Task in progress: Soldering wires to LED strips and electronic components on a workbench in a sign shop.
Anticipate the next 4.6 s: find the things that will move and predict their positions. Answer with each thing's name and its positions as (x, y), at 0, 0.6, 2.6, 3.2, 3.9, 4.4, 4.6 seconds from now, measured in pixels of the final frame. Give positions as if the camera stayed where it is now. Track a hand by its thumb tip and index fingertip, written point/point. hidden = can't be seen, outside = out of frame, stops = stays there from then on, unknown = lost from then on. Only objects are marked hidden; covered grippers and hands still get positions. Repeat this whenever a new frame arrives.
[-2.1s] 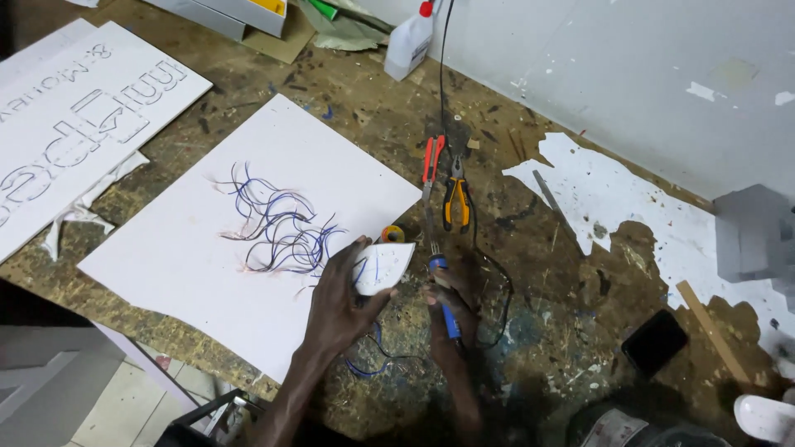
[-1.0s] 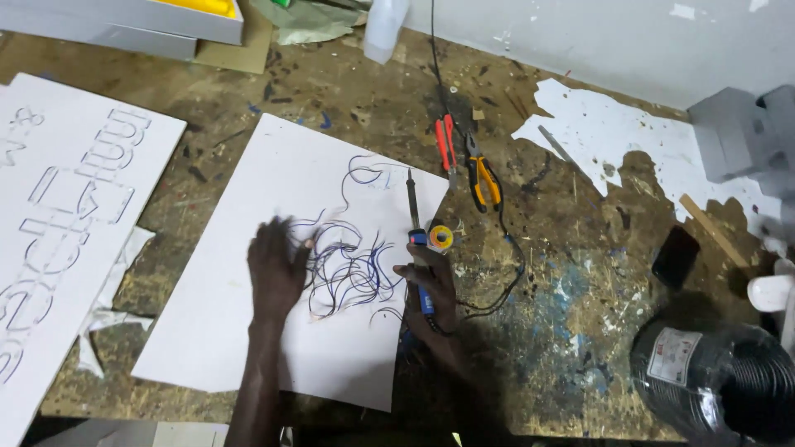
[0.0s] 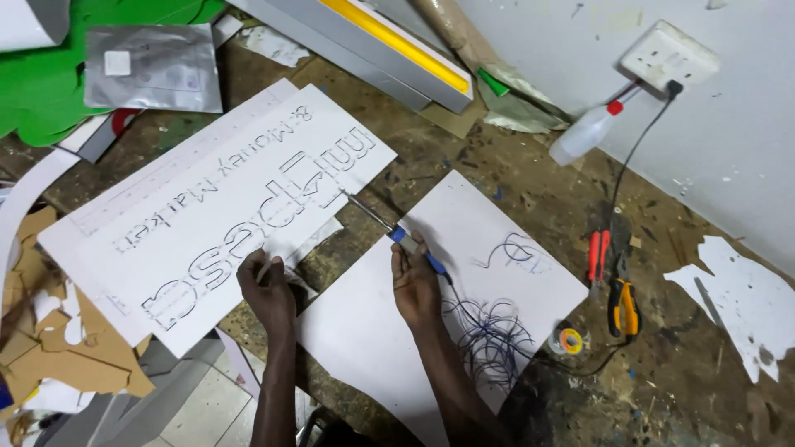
blue and grey soldering iron: (401, 237) (350, 257) (713, 362) outside (695, 409) (576, 334) (488, 276)
white M-Pesa lettered sign board: (236, 217) (236, 219) (456, 243) (531, 288) (566, 311) (573, 315) (573, 315)
left hand: (273, 256)/(256, 250) (205, 321)/(213, 348) (356, 263)/(365, 253) (429, 314)/(432, 270) (491, 290)/(461, 287) (467, 294)/(427, 263) (401, 279)/(388, 260)
right hand: (418, 248)/(414, 236) (374, 262)/(366, 256) (726, 403)/(723, 373) outside outside/(706, 423) (595, 369)/(587, 339) (508, 309)/(506, 279)

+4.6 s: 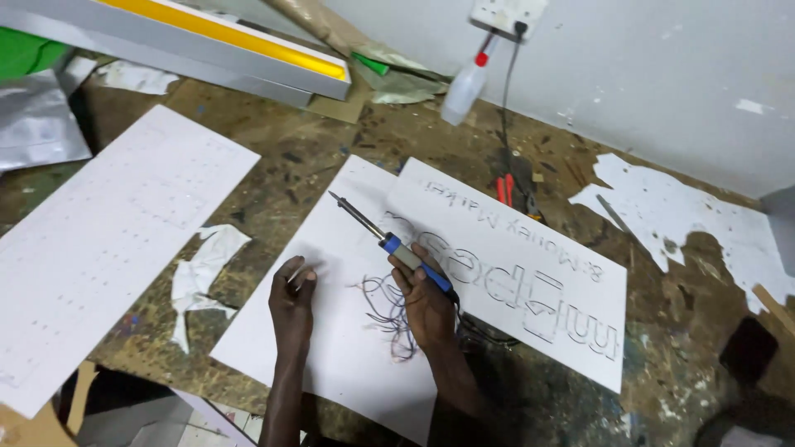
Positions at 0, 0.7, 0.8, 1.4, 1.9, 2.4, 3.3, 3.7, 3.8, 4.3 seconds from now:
blue and grey soldering iron: (395, 247) (233, 264) (233, 262) (453, 243) (620, 323) (606, 349) (629, 363) (719, 350) (750, 331) (788, 289)
white board with rows of LEDs: (112, 248) (98, 250) (82, 255) (137, 240) (433, 202) (520, 266) (556, 278) (531, 257) (518, 261) (508, 277)
left hand: (311, 274)/(297, 259) (81, 364)/(80, 381) (52, 358)/(62, 372) (96, 324)/(98, 299) (315, 261)/(315, 239) (402, 264)/(381, 267) (504, 296)/(491, 312) (465, 290)/(458, 295) (448, 298)/(443, 299) (426, 300)/(425, 299)
right hand: (419, 272)/(414, 246) (254, 273)/(250, 255) (256, 273)/(252, 254) (468, 274)/(469, 244) (630, 368)/(634, 338) (624, 384)/(624, 358) (650, 407)/(645, 375) (748, 389)/(735, 360) (774, 378)/(768, 347) outside

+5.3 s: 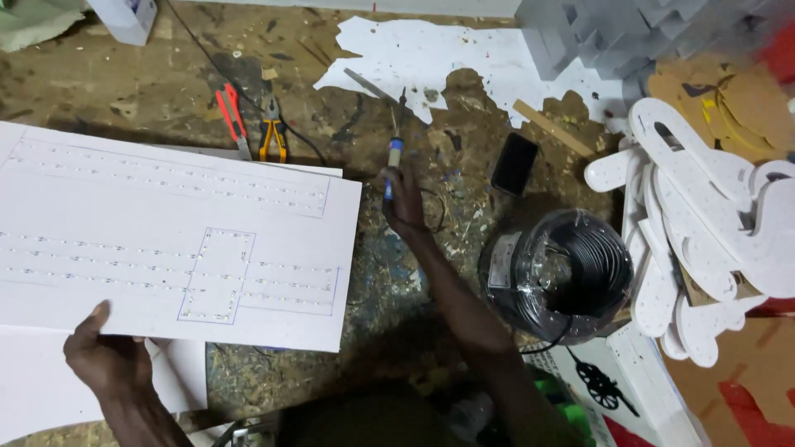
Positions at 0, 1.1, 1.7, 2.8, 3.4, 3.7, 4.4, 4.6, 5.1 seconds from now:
blue and grey soldering iron: (395, 149) (461, 56) (388, 107) (406, 188) (350, 208) (310, 209) (317, 212) (345, 200) (415, 191)
white M-Pesa lettered sign board: (298, 169) (298, 169) (298, 169) (298, 169) (298, 169) (298, 169) (298, 169) (298, 169) (189, 112)
white board with rows of LEDs: (168, 236) (218, 217) (296, 153) (315, 148) (315, 148) (315, 148) (315, 148) (315, 148) (319, 161)
left hand: (108, 310)/(121, 333) (201, 265)/(208, 291) (302, 200)/(308, 206) (348, 267)/(334, 240) (276, 259)/(271, 243) (256, 235)/(219, 224) (212, 247)/(206, 236) (287, 244)/(293, 238) (320, 203)/(319, 214)
right hand: (388, 199)/(379, 175) (436, 91)/(431, 78) (379, 150)/(374, 145) (404, 227)/(402, 223) (354, 249)/(349, 246) (310, 248)/(306, 244) (314, 249)/(309, 243) (344, 237)/(339, 232) (412, 226)/(405, 223)

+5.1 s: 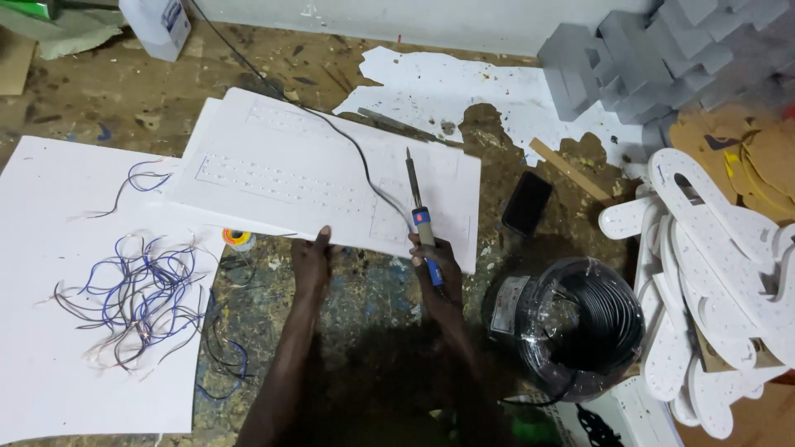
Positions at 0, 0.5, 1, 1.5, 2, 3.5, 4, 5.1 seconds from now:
blue and grey soldering iron: (422, 221) (415, 241) (392, 229) (350, 254) (392, 259) (208, 232) (277, 202) (329, 230)
white M-Pesa lettered sign board: (201, 130) (362, 371) (332, 393) (347, 403) stops
white board with rows of LEDs: (329, 180) (342, 228) (360, 256) (367, 261) stops
small solder wire spool: (237, 237) (237, 237) (237, 237) (237, 237) (237, 237) (213, 275) (205, 304) (217, 260)
left hand: (326, 222)/(324, 233) (291, 226)/(292, 225) (305, 239)/(306, 224) (269, 238)/(260, 219) (244, 278)/(252, 263) (230, 270)/(224, 242) (232, 309)/(240, 272) (229, 276)/(230, 248)
right hand: (416, 255)/(410, 252) (418, 278)/(413, 276) (386, 267)/(381, 264) (354, 291)/(348, 287) (401, 292)/(397, 288) (210, 274)/(211, 283) (270, 236)/(270, 247) (323, 259)/(324, 273)

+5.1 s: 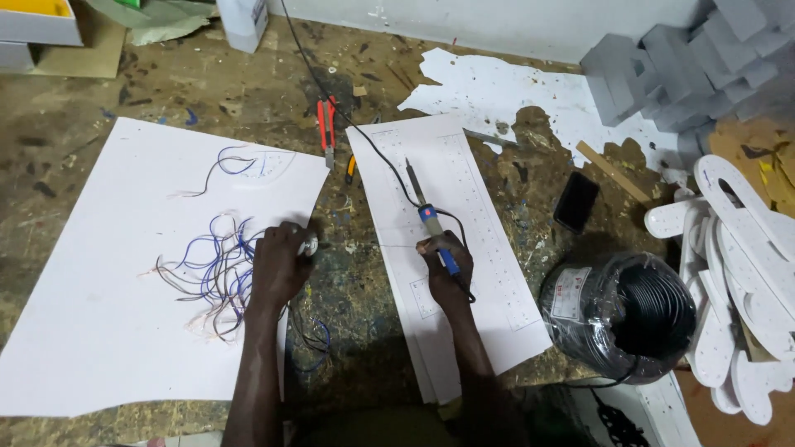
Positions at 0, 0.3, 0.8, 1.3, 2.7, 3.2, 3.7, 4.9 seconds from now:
blue and grey soldering iron: (429, 217) (413, 231) (473, 221) (579, 183) (521, 250) (526, 238) (507, 228) (441, 249)
white board with rows of LEDs: (445, 248) (445, 248) (445, 248) (447, 241) (426, 259) (421, 250) (421, 247) (414, 250)
left hand: (315, 261)/(317, 234) (363, 267)/(372, 233) (379, 255)/(384, 255) (420, 258)/(413, 268) (400, 270)/(400, 274) (371, 256)/(368, 259) (391, 272)/(394, 267) (379, 286)/(375, 287)
right hand: (421, 245)/(424, 257) (403, 256)/(407, 258) (463, 252)/(469, 257) (612, 221)/(591, 195) (551, 262)/(535, 253) (558, 246)/(542, 242) (540, 238)/(518, 229) (455, 271)/(452, 267)

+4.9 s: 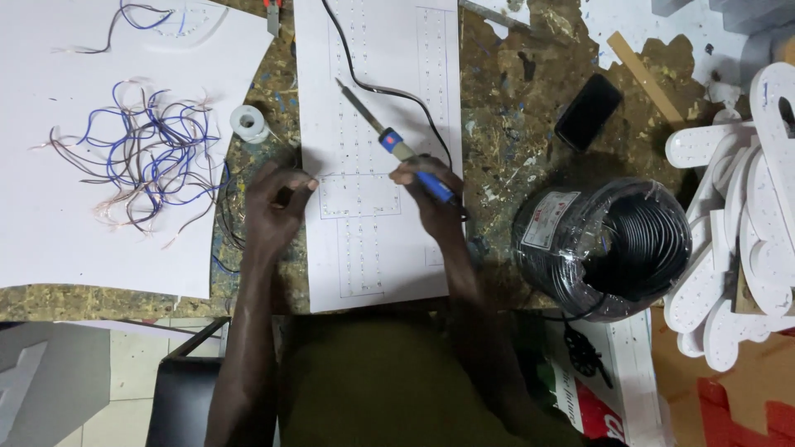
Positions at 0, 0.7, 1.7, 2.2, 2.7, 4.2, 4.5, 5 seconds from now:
blue and grey soldering iron: (393, 143) (455, 172) (462, 179) (482, 171) (448, 168) (444, 191) (460, 190) (454, 192)
left hand: (316, 182)/(311, 182) (327, 211)/(317, 214) (322, 197)/(317, 206) (325, 185)/(318, 192) (328, 187)/(318, 191) (303, 181)/(297, 184) (289, 173)/(285, 180) (329, 185)/(320, 185)
right hand: (406, 173)/(404, 167) (491, 194)/(482, 167) (501, 185)/(475, 173) (522, 178)/(491, 185) (479, 177)/(461, 167) (475, 189)/(456, 186) (487, 193)/(470, 204) (482, 196)/(466, 189)

